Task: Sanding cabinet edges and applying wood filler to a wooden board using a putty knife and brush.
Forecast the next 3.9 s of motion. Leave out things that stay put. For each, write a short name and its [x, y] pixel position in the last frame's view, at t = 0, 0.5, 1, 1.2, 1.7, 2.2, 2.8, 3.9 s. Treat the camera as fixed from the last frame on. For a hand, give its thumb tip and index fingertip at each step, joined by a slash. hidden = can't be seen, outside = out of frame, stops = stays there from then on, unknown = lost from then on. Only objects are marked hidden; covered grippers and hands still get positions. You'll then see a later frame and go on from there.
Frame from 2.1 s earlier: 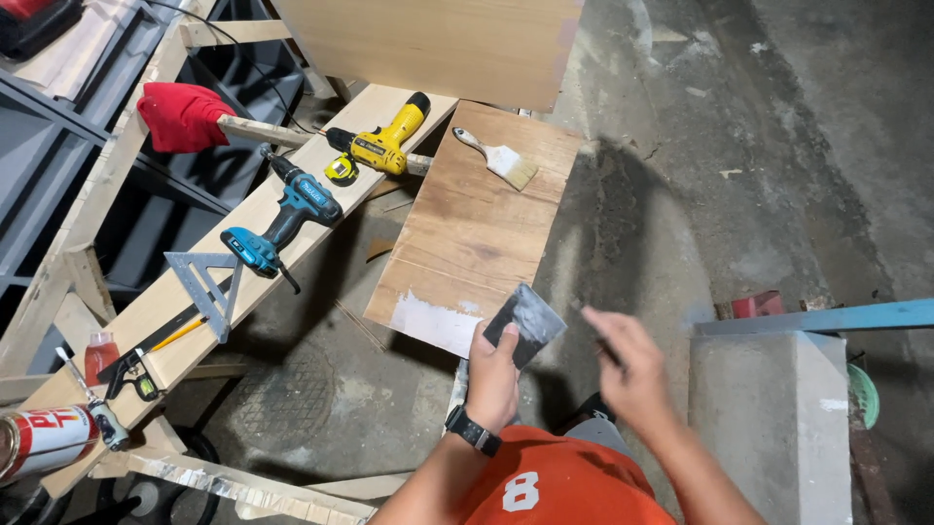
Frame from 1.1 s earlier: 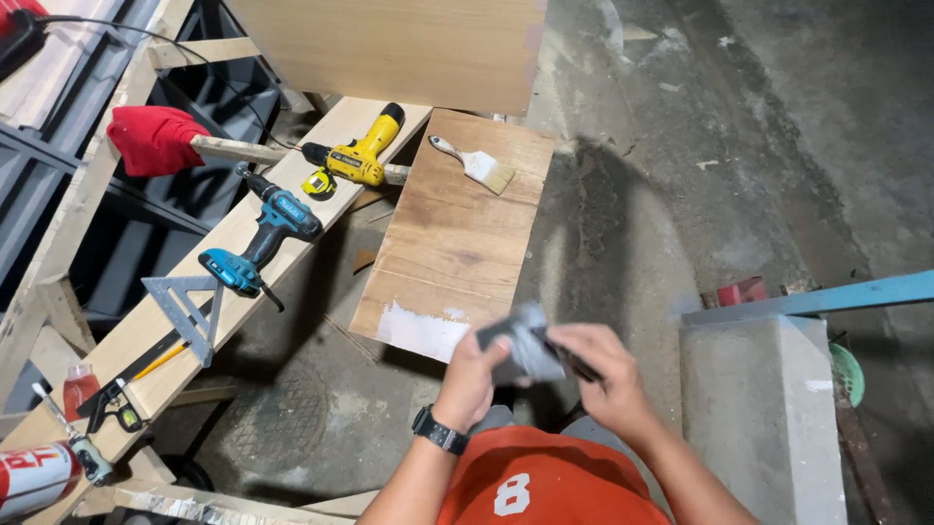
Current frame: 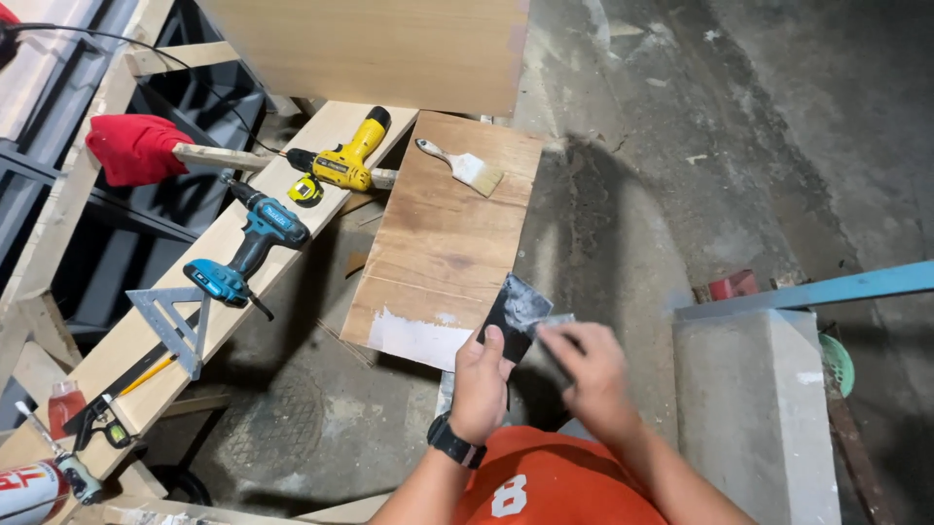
dark metal putty scraper blade: [514, 316] [515, 322] [519, 325] [523, 312] [511, 330] [525, 324] [535, 333] [529, 346]
dark metal putty scraper blade: [555, 350] [561, 341] [562, 346] [541, 347] [541, 344] [550, 339] [564, 316] [566, 336]
left hand: [493, 324]/[518, 312] [496, 328]/[516, 312] [498, 331]/[522, 324] [505, 330]/[527, 317] [495, 342]/[517, 329] [521, 341]/[536, 316] [527, 341]/[539, 316] [542, 303]/[551, 326]
right hand: [582, 374]/[543, 328] [588, 375]/[548, 325] [592, 375]/[549, 327] [572, 381]/[535, 331] [575, 376]/[530, 332] [573, 360]/[542, 321] [590, 343]/[558, 297] [582, 365]/[549, 322]

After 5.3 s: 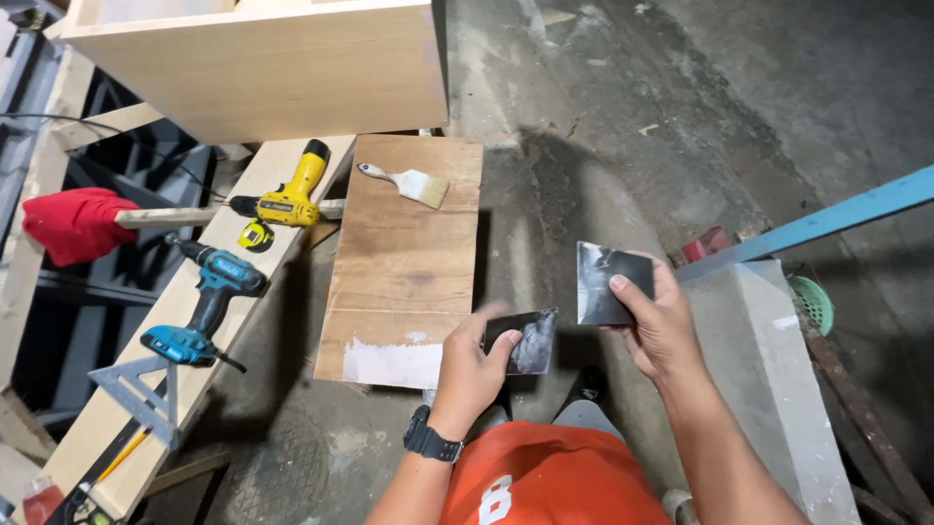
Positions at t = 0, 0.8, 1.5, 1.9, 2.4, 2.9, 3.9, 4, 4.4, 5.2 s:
dark metal putty scraper blade: [521, 343] [513, 333] [553, 348] [547, 318] [545, 322] [551, 313] [571, 355] [570, 376] [576, 342] [631, 344]
dark metal putty scraper blade: [613, 286] [568, 334] [595, 312] [640, 312] [612, 347] [624, 334] [646, 310] [649, 306] [559, 285] [527, 317]
left hand: [517, 330]/[507, 305] [514, 316]/[521, 311] [547, 335]/[557, 330] [512, 342]/[551, 326] [517, 340]/[540, 326] [527, 343]/[561, 323] [564, 329]/[569, 332] [555, 333]/[557, 341] [546, 303]/[560, 308] [531, 320]/[531, 284]
right hand: [614, 276]/[629, 256] [565, 318]/[573, 313] [597, 296]/[601, 294] [652, 297]/[657, 288] [617, 339]/[625, 323] [626, 323]/[615, 303] [661, 317]/[653, 304] [660, 320]/[664, 308] [612, 331]/[595, 318] [632, 349]/[639, 319]

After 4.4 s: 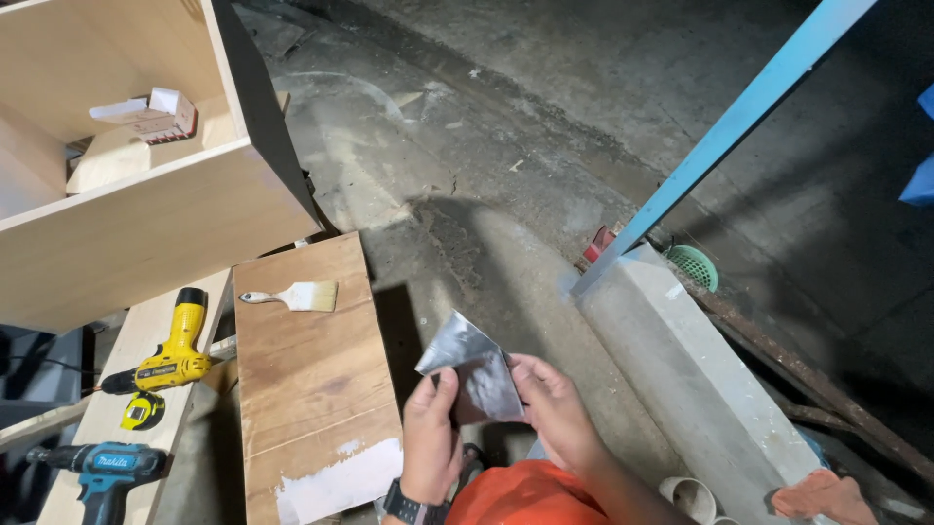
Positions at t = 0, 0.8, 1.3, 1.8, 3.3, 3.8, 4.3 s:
dark metal putty scraper blade: [490, 392] [540, 373] [484, 398] [458, 425] [495, 411] [476, 437] [474, 442]
dark metal putty scraper blade: [457, 346] [439, 387] [444, 377] [474, 385] [471, 397] [493, 385] [491, 387]
left hand: [449, 369]/[464, 368] [443, 388]/[433, 354] [455, 388]/[464, 381] [475, 410]/[483, 408] [482, 407]/[484, 379] [502, 401]/[491, 361] [492, 391]/[482, 355]
right hand: [517, 369]/[502, 362] [542, 377]/[540, 347] [510, 405]/[485, 397] [486, 424]/[453, 408] [500, 405]/[477, 381] [482, 435]/[471, 405] [486, 431]/[474, 408]

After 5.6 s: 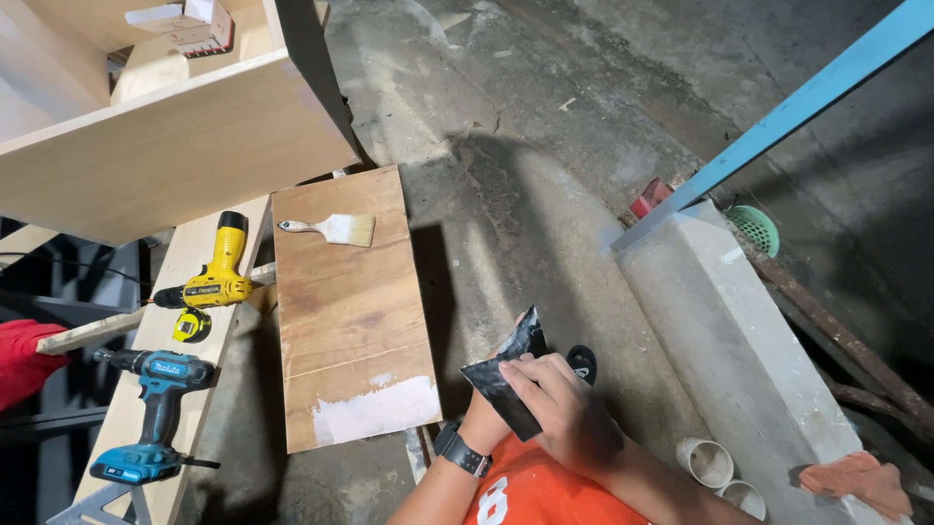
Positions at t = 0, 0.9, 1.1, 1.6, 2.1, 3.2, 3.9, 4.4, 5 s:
dark metal putty scraper blade: [502, 397] [509, 402] [513, 394] [524, 380] [532, 370] [517, 393] [542, 378] [523, 398] [530, 390]
dark metal putty scraper blade: [525, 338] [522, 348] [521, 344] [512, 344] [505, 353] [507, 355] [496, 382] [505, 361] [501, 370]
left hand: [535, 358]/[524, 316] [512, 361]/[515, 329] [513, 367]/[514, 352] [513, 376]/[522, 374] [513, 370]/[528, 358] [515, 377]/[515, 396] [515, 384]/[524, 385] [518, 377]/[523, 362] [508, 388]/[514, 396]
right hand: [512, 397]/[504, 366] [522, 396]/[506, 369] [525, 387]/[512, 362] [528, 375]/[519, 351] [551, 362]/[523, 336] [528, 394]/[519, 361] [548, 380]/[541, 351] [535, 391]/[526, 366] [560, 400]/[531, 359]

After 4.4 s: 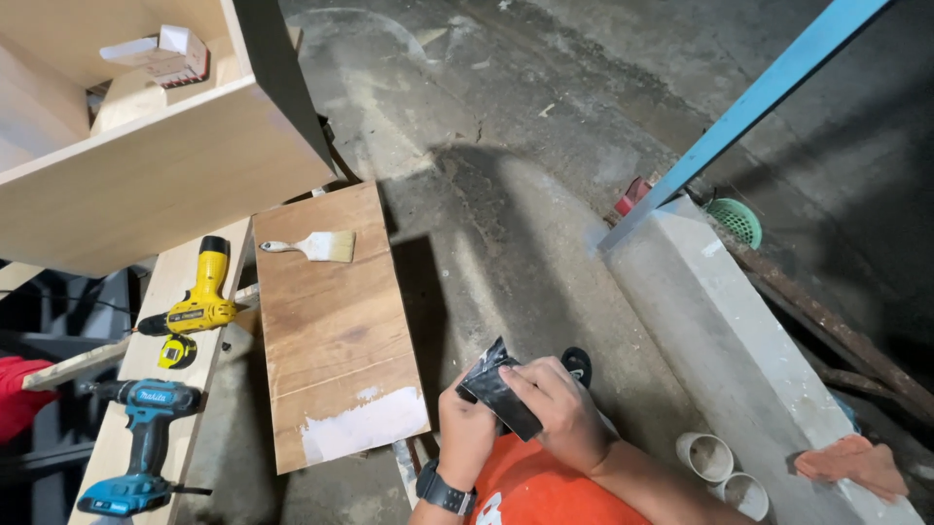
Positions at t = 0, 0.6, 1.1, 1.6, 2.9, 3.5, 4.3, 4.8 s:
dark metal putty scraper blade: [504, 400] [512, 392] [524, 366] [499, 384] [498, 383] [494, 388] [523, 370] [561, 332]
dark metal putty scraper blade: [486, 365] [485, 374] [489, 372] [493, 347] [489, 349] [504, 341] [493, 353] [489, 343]
left hand: [500, 379]/[504, 364] [492, 392]/[498, 400] [499, 382]/[503, 379] [507, 375]/[509, 366] [496, 402]/[510, 388] [512, 394]/[523, 378] [496, 381]/[505, 373] [493, 360]/[463, 323]
right hand: [516, 392]/[504, 368] [542, 399]/[510, 361] [549, 377]/[520, 341] [541, 387]/[500, 358] [538, 392]/[497, 357] [512, 378]/[491, 361] [544, 388]/[512, 340] [562, 348]/[558, 347]

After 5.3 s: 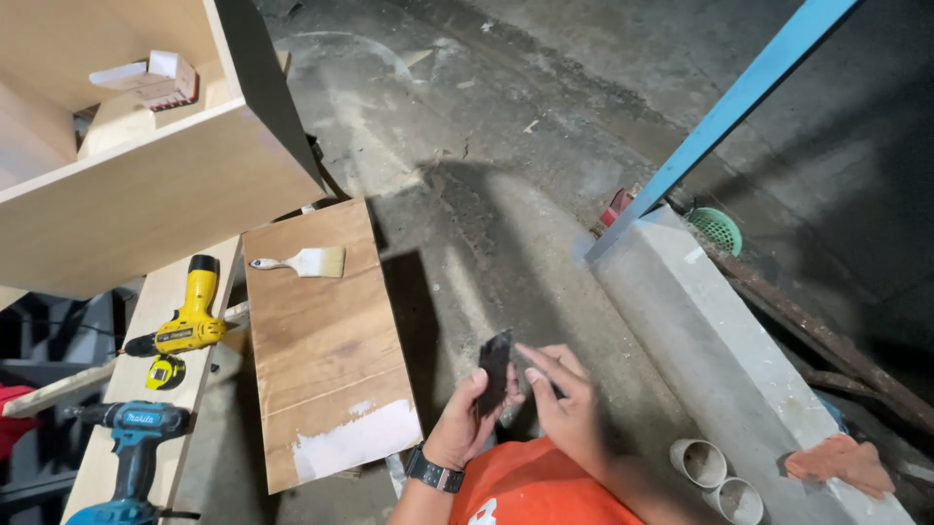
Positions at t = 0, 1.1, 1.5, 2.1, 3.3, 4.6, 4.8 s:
dark metal putty scraper blade: [543, 373] [522, 392] [498, 409] [521, 384] [515, 360] [550, 330] [539, 377]
dark metal putty scraper blade: [493, 370] [495, 373] [503, 361] [491, 363] [480, 368] [469, 374] [467, 369]
left hand: [483, 373]/[512, 367] [500, 404]/[517, 376] [502, 390]/[520, 371] [496, 383]/[505, 333] [483, 389]/[486, 337] [478, 392]/[484, 369] [472, 389]/[474, 365]
right hand: [536, 370]/[518, 347] [529, 382]/[501, 361] [510, 401]/[489, 380] [540, 386]/[503, 354] [539, 362]/[504, 335] [564, 339]/[536, 311] [538, 373]/[514, 350]

